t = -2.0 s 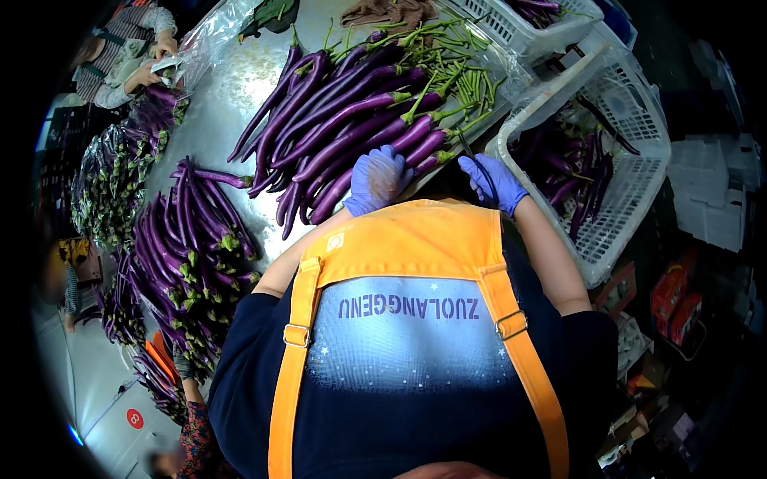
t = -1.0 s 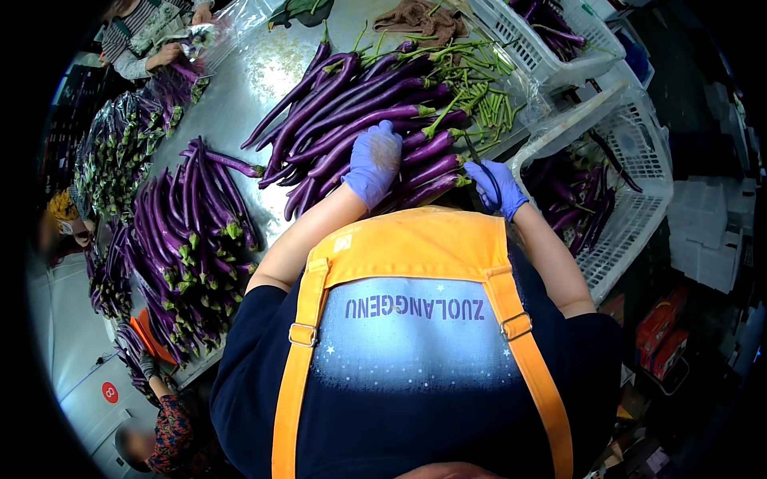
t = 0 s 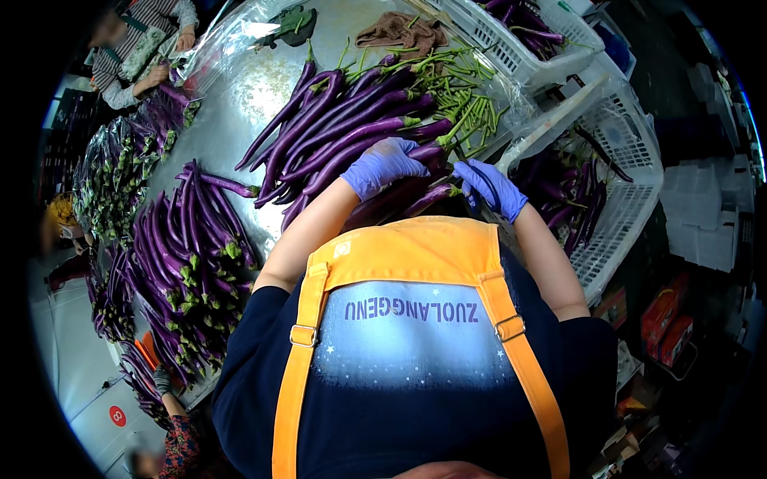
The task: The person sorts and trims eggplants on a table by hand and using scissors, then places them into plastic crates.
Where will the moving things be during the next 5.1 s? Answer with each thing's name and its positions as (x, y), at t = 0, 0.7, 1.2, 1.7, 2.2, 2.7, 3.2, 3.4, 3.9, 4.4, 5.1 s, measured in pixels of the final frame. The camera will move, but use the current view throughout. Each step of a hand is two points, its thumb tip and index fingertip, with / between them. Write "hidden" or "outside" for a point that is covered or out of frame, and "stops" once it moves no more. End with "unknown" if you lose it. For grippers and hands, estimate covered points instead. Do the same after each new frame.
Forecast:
dark scissors: (472, 171) (473, 166) (478, 162) (501, 147) (493, 152) (483, 146) (478, 150) (469, 153) (459, 168) (447, 156) (489, 145)
thick purple eggplant: (405, 137) (405, 137) (405, 140) (410, 139) (407, 157) (398, 160) (398, 160) (398, 160) (398, 160) hidden hidden
long bright purple eggplant: (343, 140) (343, 140) (343, 140) (343, 140) (344, 139) (351, 171) (355, 183) stops
long curved eggplant: (321, 134) (321, 134) (321, 134) (321, 134) (321, 134) (321, 134) (297, 182) (296, 185) (295, 184) (322, 186) (315, 190)
thick glossy eggplant: hidden hidden hidden hidden hidden (382, 105) (382, 105) (382, 105) (382, 105) (382, 105) (391, 121)
left hand: (424, 175)/(425, 163) (419, 168)/(412, 155) (415, 148)/(411, 138) (405, 149)/(399, 137) (391, 153)/(388, 138) (377, 163)/(371, 160) (373, 160)/(351, 158) (368, 166)/(352, 167) (360, 154)/(353, 145) (407, 147)/(401, 135) (402, 133)/(396, 115)
right hand: (459, 166)/(458, 182) (456, 168)/(464, 169) (462, 160)/(476, 174) (479, 146)/(499, 157) (469, 149)/(489, 151) (463, 146)/(481, 159) (469, 142)/(469, 160) (457, 153)/(462, 166) (448, 164)/(443, 170) (437, 153)/(438, 163) (473, 142)/(484, 158)

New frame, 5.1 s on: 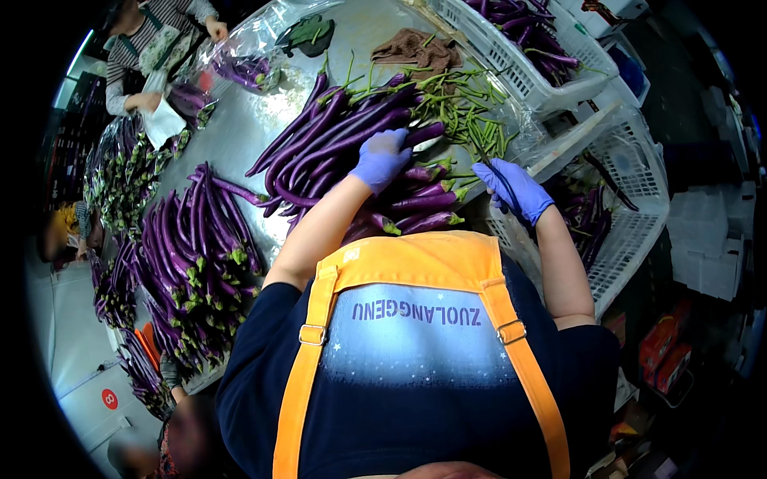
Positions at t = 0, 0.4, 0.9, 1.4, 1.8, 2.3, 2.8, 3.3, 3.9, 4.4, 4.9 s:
dark scissors: (494, 171) (492, 167) (491, 174) (481, 166) (489, 167) (483, 158) (474, 146) (486, 151) (476, 142) (471, 136) (481, 139)
thick glossy eggplant: (398, 144) (386, 142) (391, 147) (404, 157) (409, 159) (409, 159) (409, 159) (409, 159) hidden hidden hidden
dark purple eggplant: hidden hidden (386, 134) (386, 134) (381, 142) (384, 122) (393, 144) (390, 153) (390, 153) (390, 153) hidden
long purple eggplant: hidden hidden hidden hidden (347, 125) (347, 125) (347, 125) (354, 127) (376, 144) (380, 149) (380, 155)
left hand: (410, 153)/(405, 135) (388, 160)/(401, 143) (388, 154)/(401, 145) (400, 162)/(414, 158) (382, 154)/(377, 144) (385, 134)/(378, 117) (382, 159)/(379, 137) (359, 131)/(346, 128) (350, 175)/(341, 171) (352, 183)/(346, 177) (346, 173)/(338, 173)
right hand: (478, 168)/(488, 184) (472, 157)/(472, 173) (476, 172)/(470, 180) (471, 152)/(461, 166) (473, 152)/(473, 168) (463, 155)/(481, 158) (456, 146)/(477, 140) (468, 147)/(480, 152) (459, 142)/(466, 148) (453, 133)/(462, 145) (460, 132)/(468, 140)

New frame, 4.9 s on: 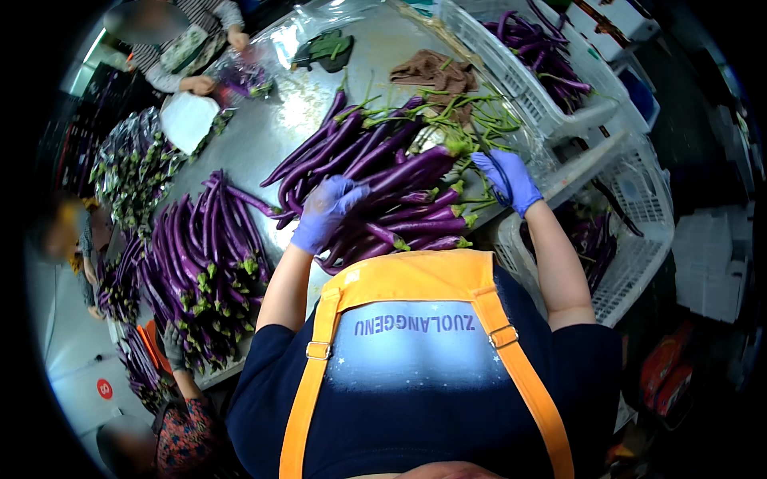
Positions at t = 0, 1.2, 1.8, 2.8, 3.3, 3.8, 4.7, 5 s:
dark scissors: (494, 165) (469, 179) (465, 162) (454, 172) (480, 179) (455, 174) (448, 164) (475, 169)
long purple eggplant: (395, 177) (380, 166) hidden hidden hidden hidden hidden hidden
long glossy eggplant: (314, 158) (325, 152) (368, 153) (361, 169) (385, 185) (385, 185) hidden hidden
plump purple eggplant: hidden hidden hidden (347, 146) (335, 152) (332, 149) (375, 160) (384, 168)
dark purple eggplant: hidden hidden hidden hidden hidden (366, 154) (373, 142) (375, 138)
left hand: (362, 192)/(354, 191) (356, 147)/(336, 128) (396, 151)/(372, 129) (407, 163)/(396, 147) (365, 148)/(343, 143) (356, 137)/(351, 126) (406, 163)/(403, 146) (390, 141)/(375, 135)
right hand: (474, 158)/(482, 166) (464, 179)/(457, 186) (449, 151)/(446, 169) (442, 166)/(438, 184) (465, 168)/(464, 186) (440, 179)/(443, 188) (437, 159)/(429, 164) (461, 162)/(460, 175)

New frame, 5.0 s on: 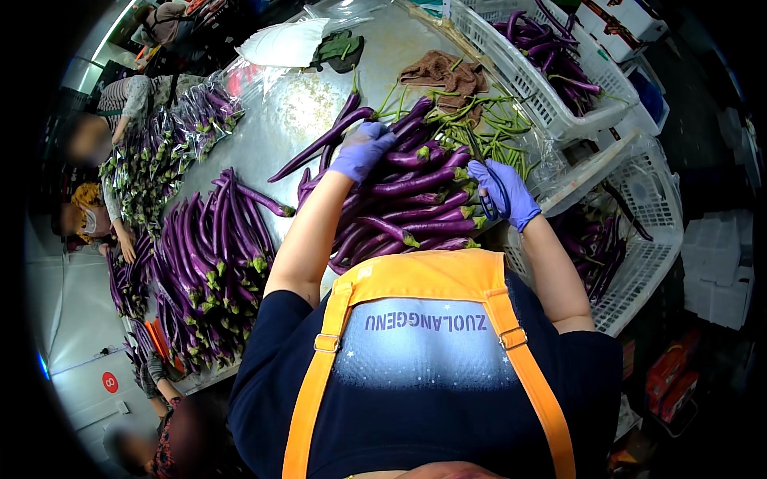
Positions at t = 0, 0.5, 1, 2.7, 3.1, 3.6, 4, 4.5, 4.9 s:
dark scissors: (485, 171) (475, 171) (467, 155) (489, 176) (477, 167) (461, 152) (481, 161) (461, 162) (459, 149)
dark purple eggplant: (386, 139) (391, 142) (396, 155) hidden hidden hidden hidden hidden hidden
deep purple eggplant: (404, 122) (404, 122) (404, 122) (399, 131) (408, 138) (407, 145) (402, 143) (402, 143) hidden
slender curved eggplant: (319, 143) (319, 143) (319, 143) (319, 143) (319, 143) (319, 143) (318, 144) (347, 139) (381, 153)
left hand: (400, 142)/(385, 136) (405, 145)/(389, 136) (410, 162)/(399, 148) (427, 140)/(418, 139) (419, 148)/(409, 137) (426, 155)/(408, 147) (365, 127)/(344, 123) (377, 132)/(368, 127) (416, 159)/(396, 151)
right hand: (471, 163)/(470, 177) (459, 161)/(462, 181) (446, 151)/(464, 170) (473, 175)/(481, 188) (477, 158)/(465, 181) (461, 129)/(447, 160) (477, 146)/(469, 170) (450, 158)/(440, 168) (447, 144)/(445, 158)

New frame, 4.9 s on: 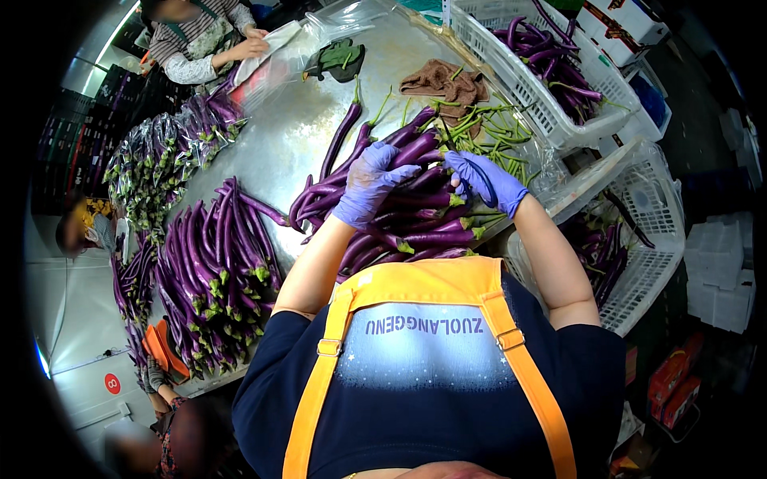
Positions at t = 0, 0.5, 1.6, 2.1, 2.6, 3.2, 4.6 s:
dark scissors: (459, 162) (475, 182) (416, 130) (442, 138) (439, 131) (444, 121) (411, 133)
slim dark eggplant: (339, 138) (339, 138) (339, 138) (337, 137) (355, 143) (348, 135) (330, 126)
left hand: (416, 172)/(396, 164) (369, 153)/(360, 157) (391, 161)/(368, 147) (350, 146)/(331, 134) (359, 152)/(363, 139) (351, 141)/(348, 134) (384, 145)/(377, 143)
right hand: (447, 157)/(445, 170) (463, 172)/(466, 187) (393, 119)/(412, 147) (429, 130)/(434, 152) (424, 134)/(432, 145) (429, 122)/(438, 129) (392, 138)/(414, 138)

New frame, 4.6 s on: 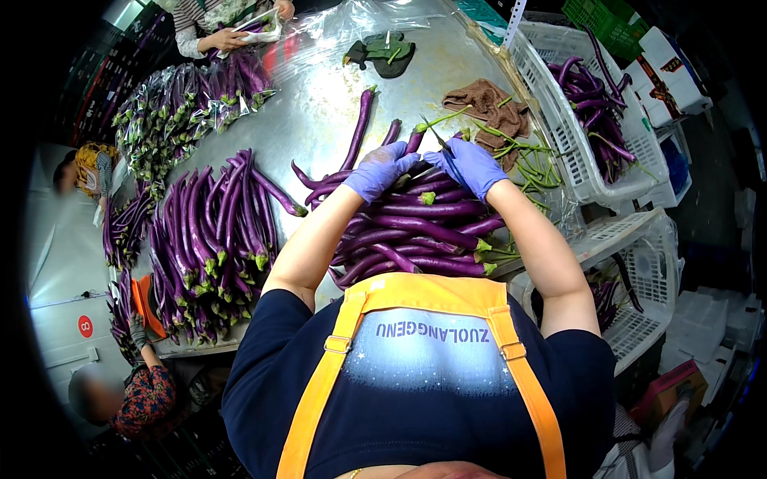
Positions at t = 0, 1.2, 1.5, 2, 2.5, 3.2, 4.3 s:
dark scissors: (448, 154) (504, 192) (506, 188) (506, 177) (491, 171) (511, 197) (514, 196)
long bent eggplant: (366, 182) (366, 182) (384, 173) (385, 171) (390, 172) (388, 162) (374, 138)
left hand: (416, 159)/(409, 153) (464, 176)/(457, 173) (461, 178)/(453, 171) (462, 179)/(453, 166) (461, 181)/(458, 173) (454, 148)/(450, 151) (412, 253)/(443, 199)
right hand: (428, 157)/(449, 159) (486, 198)/(503, 201) (485, 183)/(498, 205) (481, 170)/(496, 196) (472, 171)/(496, 192) (497, 187)/(502, 189) (500, 193)/(499, 191)

